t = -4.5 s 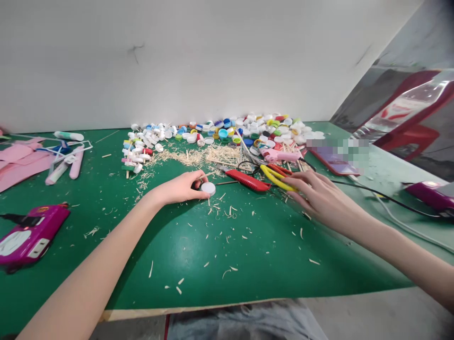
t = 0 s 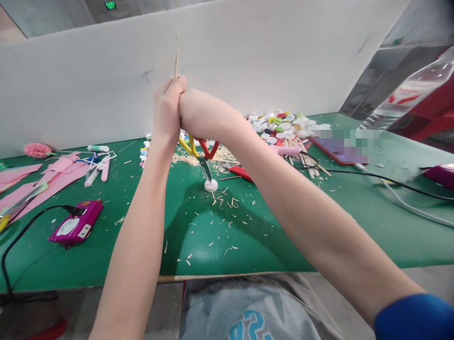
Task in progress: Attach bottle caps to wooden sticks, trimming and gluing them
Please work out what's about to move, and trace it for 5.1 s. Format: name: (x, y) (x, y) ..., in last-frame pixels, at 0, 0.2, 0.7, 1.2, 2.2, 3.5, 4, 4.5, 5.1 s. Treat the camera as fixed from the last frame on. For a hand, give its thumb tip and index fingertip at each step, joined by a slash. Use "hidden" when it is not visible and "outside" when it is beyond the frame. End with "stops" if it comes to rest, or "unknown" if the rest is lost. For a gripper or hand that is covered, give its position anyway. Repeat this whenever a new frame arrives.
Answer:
white bottle cap: (211, 185) (211, 185) (211, 185) (214, 176) (212, 194) hidden (179, 192) (217, 191) (215, 187)
yellow and red scissors: (201, 153) (199, 154) (203, 157) (236, 144) (266, 164) (253, 153) (301, 140) (292, 151) (283, 164)
wooden stick: (176, 64) (169, 66) (177, 73) (192, 112) (216, 176) hidden (174, 171) (216, 163) (255, 176)
left hand: (184, 78)/(177, 95) (176, 82)/(170, 99) (185, 85)/(179, 102) (190, 116)/(193, 127) (228, 178)/(223, 194) unknown
right hand: (189, 118)/(183, 128) (185, 119)/(180, 129) (190, 123)/(182, 130) (234, 97)/(246, 116) (297, 118)/(302, 140) (318, 110)/(309, 140) (356, 110)/(349, 127) unknown

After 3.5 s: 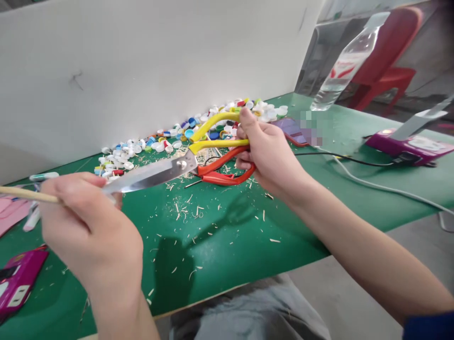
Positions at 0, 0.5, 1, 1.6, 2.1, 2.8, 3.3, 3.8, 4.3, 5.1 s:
white bottle cap: hidden (119, 223) (172, 205) (173, 199) (173, 195) (179, 199) (180, 198) (152, 185) (153, 186) (159, 190)
yellow and red scissors: (199, 157) (252, 130) (247, 143) (241, 158) stops
wooden stick: hidden (67, 218) (146, 184) (195, 188) (186, 194) (185, 199) (197, 205) (210, 211) (210, 211) hidden
thin metal rod: (194, 183) (194, 183) (194, 183) (194, 183) (194, 183) (194, 183) (194, 183) (188, 171) (181, 156) (169, 192)
red utility knife: (211, 176) (211, 176) (211, 176) (211, 176) (211, 176) (211, 176) (211, 176) (203, 181) (191, 188) (180, 184)
right hand: (239, 103)/(244, 136) (291, 93)/(288, 111) unknown

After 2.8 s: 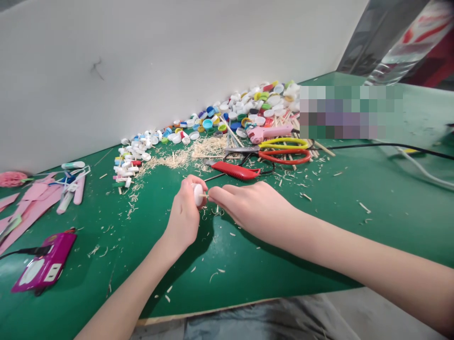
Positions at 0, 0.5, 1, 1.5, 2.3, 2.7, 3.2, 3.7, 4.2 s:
white bottle cap: (198, 195) (201, 193) (169, 179) (167, 180) (175, 185) (180, 186) (180, 187) (179, 190) (188, 200)
wooden stick: (206, 195) (221, 204) (237, 213) stops
thin metal rod: (214, 177) (214, 177) (207, 163) (199, 148) (185, 188) (188, 191) (190, 191) (186, 194) (190, 198)
red utility knife: (235, 171) (235, 171) (223, 177) (213, 184) (206, 178) stops
left hand: (188, 177)/(206, 192) (191, 180)/(207, 197) (158, 163)/(178, 172) (151, 163)/(178, 175) (159, 169)/(185, 183) (166, 172)/(190, 187) (171, 171)/(189, 185) (175, 174)/(182, 189) (178, 186)/(191, 195)
right hand: (227, 203)/(219, 201) (231, 205)/(216, 198) (217, 183)/(221, 180) (205, 158)/(202, 160) (195, 193)/(201, 196) (201, 199)/(202, 201) (196, 197)/(203, 201) (198, 200)/(201, 201) (203, 198)/(213, 202)

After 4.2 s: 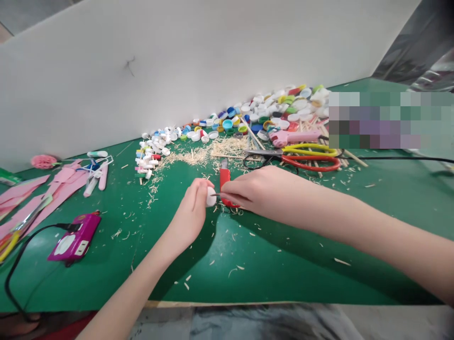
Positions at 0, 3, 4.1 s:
white bottle cap: (211, 196) (193, 210) (231, 212)
thin metal rod: (218, 195) (199, 207) (238, 214)
left hand: (203, 182)/(214, 192) (181, 239)/(172, 206) (228, 197)/(233, 209)
right hand: (228, 196)/(236, 201) (195, 204)/(212, 206) (251, 223)/(259, 228)

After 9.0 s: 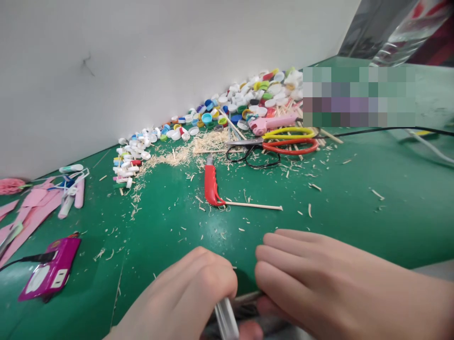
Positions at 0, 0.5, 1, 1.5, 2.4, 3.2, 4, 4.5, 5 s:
white bottle cap: (226, 319) (226, 296) (228, 304) (225, 267) hidden (217, 257) (203, 274) (214, 237) (169, 259)
thin metal rod: (246, 298) (243, 273) (236, 285) hidden hidden (226, 227) (220, 240) (220, 226) (287, 143)
left hand: (241, 316)/(233, 303) (251, 289)/(239, 276) (228, 290)/(229, 292) (243, 253)/(227, 246) (233, 247)/(231, 237) (222, 252)/(215, 240) (200, 256)/(207, 261) (226, 226)/(222, 226) (178, 240)/(177, 245)
right hand: (260, 296)/(286, 313) (258, 273)/(268, 284) (231, 284)/(248, 278) (224, 251)/(223, 255) (219, 223)/(240, 223) (211, 207)/(242, 206) (220, 213)/(242, 208) (214, 211)/(226, 214) (264, 128)/(260, 144)

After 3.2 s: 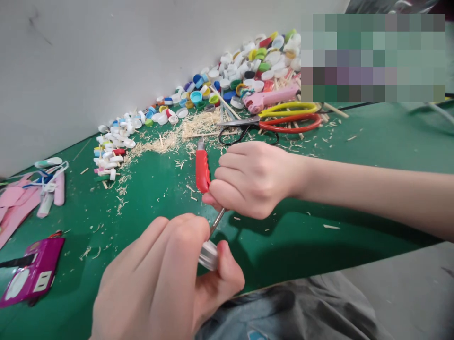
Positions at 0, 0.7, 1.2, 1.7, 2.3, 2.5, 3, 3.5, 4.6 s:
white bottle cap: (208, 255) (191, 276) (205, 232) (150, 262) (167, 175) (192, 174) (185, 161) (201, 170) (202, 162)
wooden stick: (250, 191) (250, 191) (250, 191) (250, 191) (250, 191) (237, 191) (225, 155) (223, 162) (222, 161)
thin metal rod: (218, 220) (212, 234) (212, 217) (291, 114) (184, 157) hidden hidden hidden hidden
left hand: (214, 248)/(206, 235) (188, 255)/(196, 260) (219, 218)/(213, 219) (160, 239)/(160, 244) (180, 178)/(169, 169) (206, 178)/(195, 163) (196, 168)/(192, 155) (212, 182)/(202, 158) (205, 164)/(203, 149)
right hand: (199, 197)/(237, 193) (211, 203)/(237, 196) (205, 201)/(219, 203) (263, 95)/(257, 119) (202, 164)/(200, 161) (244, 191)/(246, 185) (242, 156)/(244, 158) (236, 166)/(229, 164) (238, 167)/(237, 170)

